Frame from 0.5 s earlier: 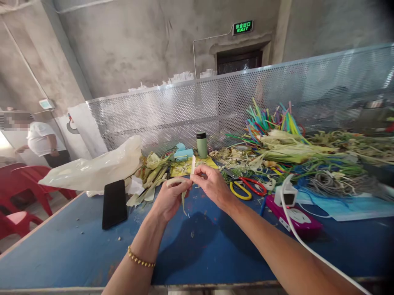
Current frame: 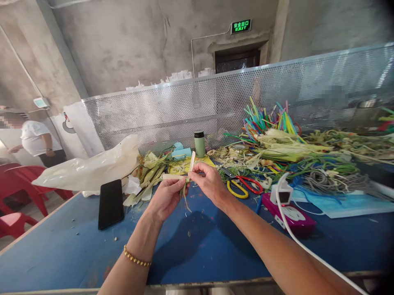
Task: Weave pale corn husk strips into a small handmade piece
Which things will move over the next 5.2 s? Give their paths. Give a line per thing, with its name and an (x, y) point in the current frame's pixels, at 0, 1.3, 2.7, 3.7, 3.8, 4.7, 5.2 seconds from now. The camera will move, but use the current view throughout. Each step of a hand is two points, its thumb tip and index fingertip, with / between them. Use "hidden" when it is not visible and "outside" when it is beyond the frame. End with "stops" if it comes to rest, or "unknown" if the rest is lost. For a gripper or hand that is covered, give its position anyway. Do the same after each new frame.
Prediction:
pale corn husk strip weaving: (186, 179) (184, 180) (184, 181) (184, 181) (184, 181) (187, 185) (189, 186)
left hand: (189, 180)/(190, 182) (186, 181)/(186, 180) (185, 180)/(185, 181) (188, 183)/(186, 185) (188, 183)/(186, 184) (194, 186)/(190, 190) (196, 189)/(192, 194)
right hand: (190, 173)/(193, 177) (182, 183)/(187, 189) (187, 174)/(189, 178) (187, 182)/(189, 185) (187, 182)/(189, 185) (188, 179)/(192, 184) (189, 180)/(194, 186)

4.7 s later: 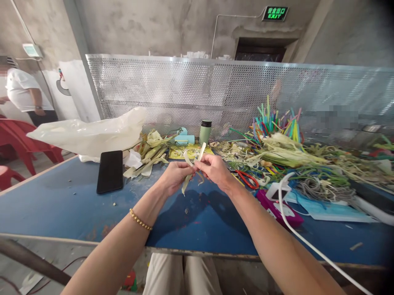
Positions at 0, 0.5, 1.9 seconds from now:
left hand: (202, 169)/(196, 173) (203, 172)/(197, 176) (204, 176)/(199, 181)

